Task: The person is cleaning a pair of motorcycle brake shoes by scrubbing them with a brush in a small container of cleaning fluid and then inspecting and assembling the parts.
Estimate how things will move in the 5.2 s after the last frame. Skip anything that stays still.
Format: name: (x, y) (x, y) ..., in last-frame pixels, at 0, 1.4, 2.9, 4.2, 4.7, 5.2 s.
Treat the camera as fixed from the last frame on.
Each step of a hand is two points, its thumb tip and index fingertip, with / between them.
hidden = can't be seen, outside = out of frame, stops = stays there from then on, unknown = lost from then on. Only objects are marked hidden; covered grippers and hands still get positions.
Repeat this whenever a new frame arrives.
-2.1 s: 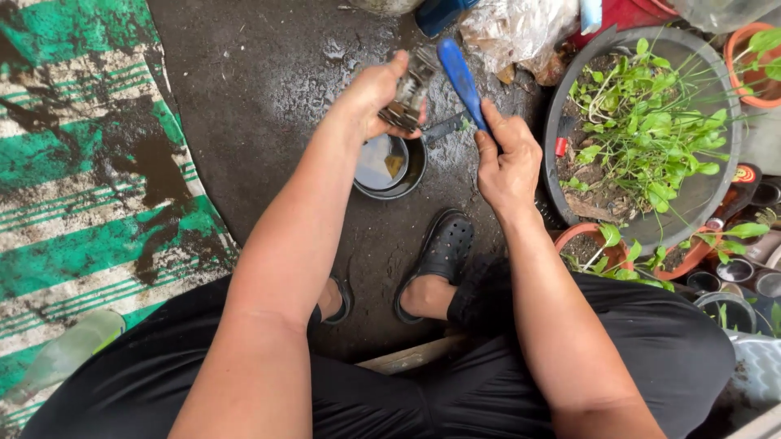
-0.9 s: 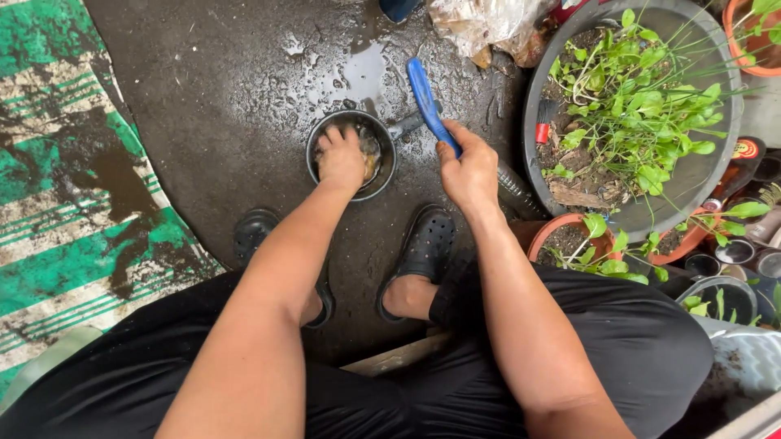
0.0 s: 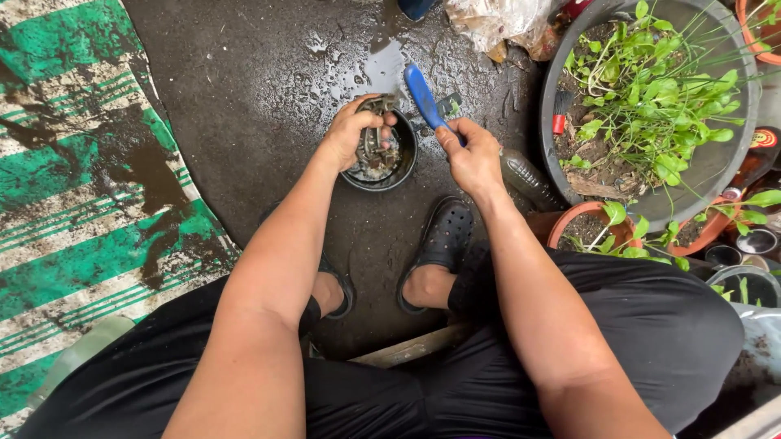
pair of curved metal brake shoes: (377, 134) (380, 118) (379, 147) (405, 82) (426, 119) (434, 93)
blue-handled scrub brush: (428, 104) (416, 77) (445, 103) (382, 180) stops
left hand: (379, 121)/(390, 103) (388, 109)/(396, 109) (381, 156)/(367, 138) (417, 71)/(412, 49) (412, 107)/(387, 68) (409, 79)/(402, 57)
right hand: (443, 131)/(440, 138) (436, 103)/(438, 120) (450, 143)/(455, 136) (448, 113)/(448, 62) (440, 128)/(417, 105) (456, 71)/(439, 82)

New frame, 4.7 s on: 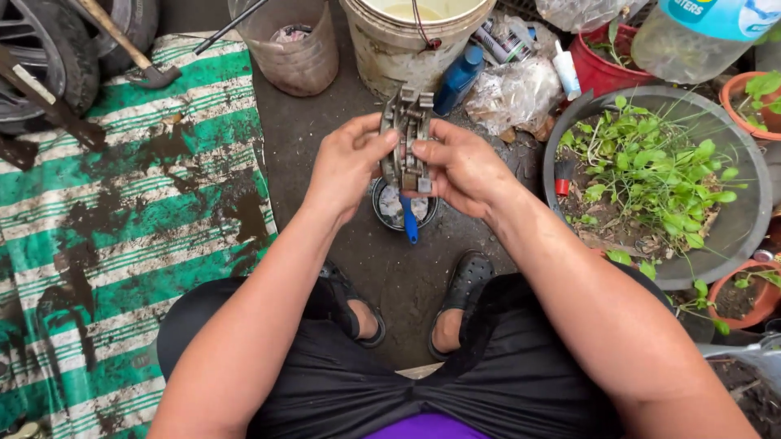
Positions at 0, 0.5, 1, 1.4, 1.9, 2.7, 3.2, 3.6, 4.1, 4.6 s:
pair of curved metal brake shoes: (409, 141) (416, 129) (418, 140) (412, 122) (411, 122) (415, 141) (415, 133) (400, 133) (413, 135) (417, 139)
left hand: (398, 132)/(389, 117) (401, 122)/(402, 115) (397, 118)/(401, 108) (384, 97)/(396, 81) (385, 99)/(397, 83) (397, 123)/(403, 111) (394, 126)/(386, 99) (422, 148)/(400, 105) (406, 157)/(403, 103) (417, 165)/(407, 108)
right hand: (413, 142)/(403, 133) (424, 113)/(414, 119) (436, 125)/(418, 122) (440, 100)/(426, 92) (435, 99)/(422, 92) (426, 119)/(408, 114) (427, 116)/(399, 111) (408, 163)/(413, 111) (417, 157)/(424, 112) (410, 170)/(417, 116)

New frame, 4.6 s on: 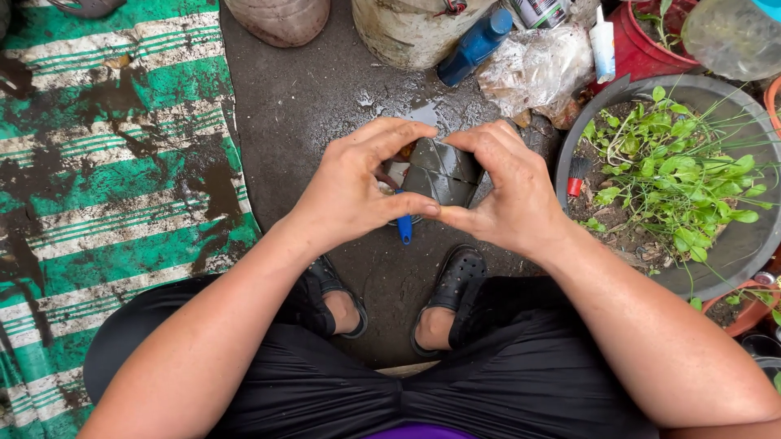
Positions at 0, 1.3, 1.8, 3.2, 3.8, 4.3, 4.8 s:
pair of curved metal brake shoes: (439, 173) (441, 151) (442, 157) (429, 163) (427, 173) (427, 160) (428, 158)
left hand: (436, 210)/(430, 131) (424, 183)/(424, 118) (430, 188)/(434, 125) (422, 189)/(409, 134) (436, 195)/(425, 142) (422, 190)/(427, 122) (425, 199)/(426, 112)
right hand: (425, 208)/(443, 143) (455, 196)/(469, 122) (446, 199)/(459, 127) (454, 186)/(455, 126) (464, 156)/(445, 143) (482, 149)/(457, 123) (451, 180)/(453, 119)

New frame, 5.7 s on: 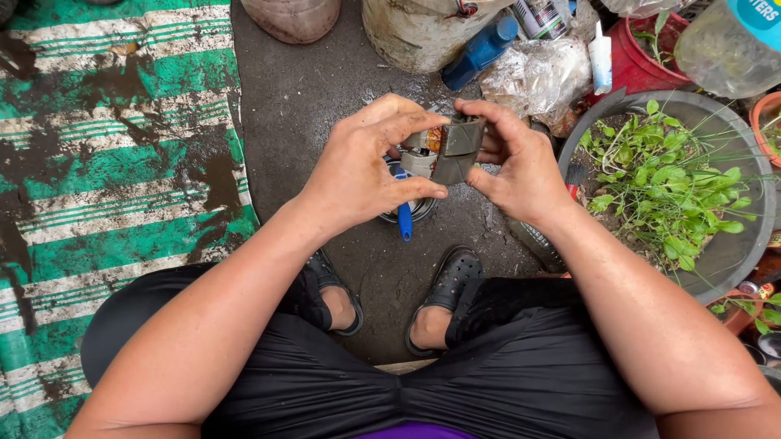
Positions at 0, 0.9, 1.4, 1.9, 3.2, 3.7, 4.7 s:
pair of curved metal brake shoes: (445, 150) (443, 137) (447, 139) (449, 143) (460, 152) (446, 132) (444, 121)
left hand: (443, 192)/(441, 120) (405, 164)/(415, 99) (398, 157)/(424, 99) (392, 155)/(420, 102) (400, 130)/(424, 132) (405, 162)/(422, 91) (412, 127)/(400, 120)
right hand: (449, 168)/(465, 109) (460, 152)/(489, 97) (473, 146)/(494, 105) (460, 169)/(492, 111) (483, 155)/(503, 125) (459, 163)/(486, 94) (489, 128)/(469, 128)

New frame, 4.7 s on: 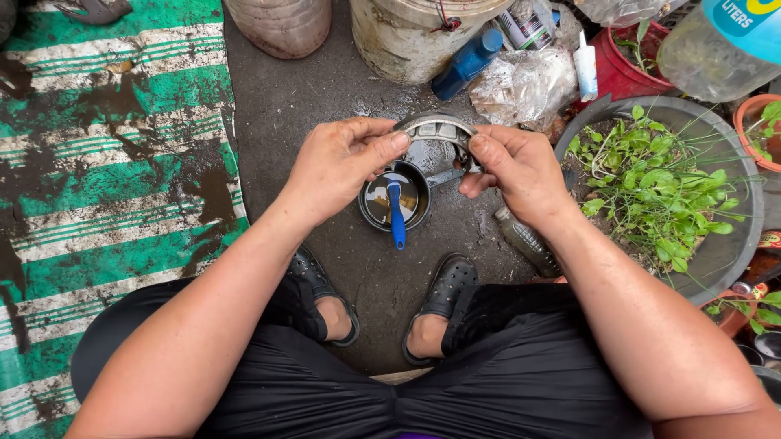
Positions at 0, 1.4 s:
left hand: (401, 138)/(391, 132) (384, 144)/(394, 121)
right hand: (477, 138)/(458, 138) (486, 148)/(471, 117)

